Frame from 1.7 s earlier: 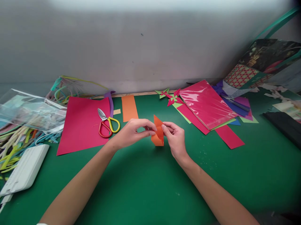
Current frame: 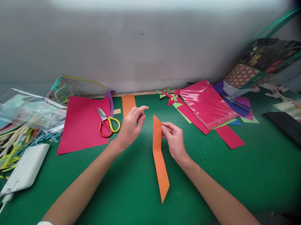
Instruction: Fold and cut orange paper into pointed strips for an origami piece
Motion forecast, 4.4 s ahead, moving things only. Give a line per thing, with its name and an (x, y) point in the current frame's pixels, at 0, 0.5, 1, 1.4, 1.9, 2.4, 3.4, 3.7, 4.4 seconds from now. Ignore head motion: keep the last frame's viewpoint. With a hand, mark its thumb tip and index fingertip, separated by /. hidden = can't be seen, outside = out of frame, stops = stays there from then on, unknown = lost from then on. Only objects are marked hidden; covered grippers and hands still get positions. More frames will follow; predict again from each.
folded orange paper strip with pointed ends: (158, 153) (162, 140) (164, 122) (165, 124) (157, 138) (157, 138) (159, 135) stops
left hand: (144, 116)/(149, 108) (159, 143)/(161, 141) (158, 133)/(157, 132) (159, 132)/(157, 129) (157, 123)/(159, 119) (155, 122)/(155, 122) (154, 122)/(153, 121) stops
right hand: (162, 126)/(160, 125) (169, 121)/(170, 121) (179, 118)/(165, 114) (165, 123)/(165, 121) (153, 133)/(154, 131) (157, 129)/(156, 130) (160, 127)/(159, 123) stops

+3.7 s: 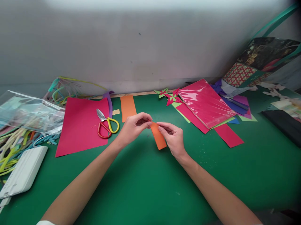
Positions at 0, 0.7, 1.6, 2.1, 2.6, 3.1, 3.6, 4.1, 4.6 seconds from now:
right hand: (159, 127)/(157, 123) (158, 128)/(158, 122) (157, 128)/(157, 123) (157, 128)/(157, 124) (157, 128)/(157, 124) (157, 128)/(157, 125) (157, 128)/(157, 124) (157, 128)/(156, 123) (156, 130)/(155, 129)

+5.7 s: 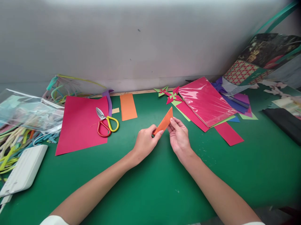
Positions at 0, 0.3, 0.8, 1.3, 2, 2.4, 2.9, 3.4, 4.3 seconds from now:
folded orange paper strip with pointed ends: (164, 123) (167, 121) (168, 121) (168, 122) (166, 123) (165, 122) (160, 126) (152, 136) (150, 138)
left hand: (162, 131)/(157, 136) (164, 134)/(159, 133) (161, 132)/(159, 133) (161, 132)/(158, 133) (161, 133)/(161, 129) (163, 132)/(160, 140) (162, 128)/(160, 130) (151, 120)/(150, 126) (152, 122)/(148, 130)
right hand: (171, 119)/(173, 119) (174, 117)/(177, 117) (175, 116)/(178, 116) (175, 117)/(177, 116) (173, 118)/(175, 117) (171, 119)/(173, 118) (164, 122)/(166, 121) (155, 129)/(156, 127) (153, 129)/(153, 127)

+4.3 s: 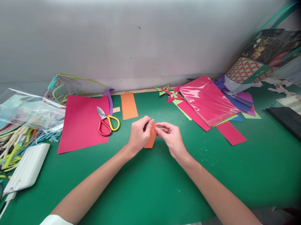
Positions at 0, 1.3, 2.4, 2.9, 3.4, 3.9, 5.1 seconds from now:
folded orange paper strip with pointed ends: (151, 137) (155, 143) (153, 142) (153, 141) (158, 132) (160, 129) (158, 132)
left hand: (153, 121)/(149, 129) (157, 123)/(155, 129) (157, 123)/(155, 129) (158, 123)/(155, 129) (159, 126)/(156, 132) (161, 127)/(159, 132) (162, 132)/(154, 138)
right hand: (154, 129)/(154, 126) (155, 129)/(158, 138) (155, 130)/(157, 138) (155, 130)/(159, 138) (161, 124)/(162, 132) stops

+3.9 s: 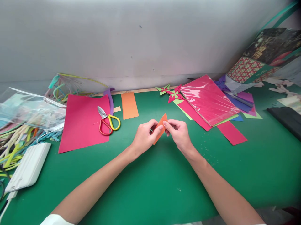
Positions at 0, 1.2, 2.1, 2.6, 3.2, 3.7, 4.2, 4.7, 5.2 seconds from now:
folded orange paper strip with pointed ends: (160, 128) (158, 131) (164, 123) (164, 123) (165, 122) stops
left hand: (162, 126)/(160, 131) (163, 131)/(155, 137) (160, 130)/(157, 133) (160, 130)/(159, 131) (159, 130)/(156, 130) (158, 127)/(158, 128) (157, 127)/(155, 129) (156, 125)/(156, 128) (157, 123)/(155, 125)
right hand: (163, 122)/(163, 129) (162, 123)/(163, 130) (169, 117)/(170, 126) (170, 117)/(170, 125) (172, 116)/(172, 124) stops

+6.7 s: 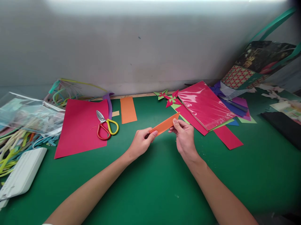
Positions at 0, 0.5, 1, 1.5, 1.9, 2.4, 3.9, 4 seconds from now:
folded orange paper strip with pointed ends: (165, 126) (162, 122) (168, 129) (166, 131) (166, 129) (164, 130) (162, 131) (161, 132)
left hand: (157, 131)/(151, 141) (154, 129)/(151, 139) (160, 135)/(155, 145) (158, 134)/(152, 144) (157, 130)/(151, 141) (152, 126)/(149, 140) (158, 132)/(157, 136) (157, 133)/(156, 136)
right hand: (173, 119)/(171, 126) (176, 119)/(164, 130) (159, 128)/(162, 136) (173, 119)/(174, 130) (173, 119)/(176, 130) (171, 121)/(172, 131) (168, 124)/(169, 134) (167, 125)/(168, 134)

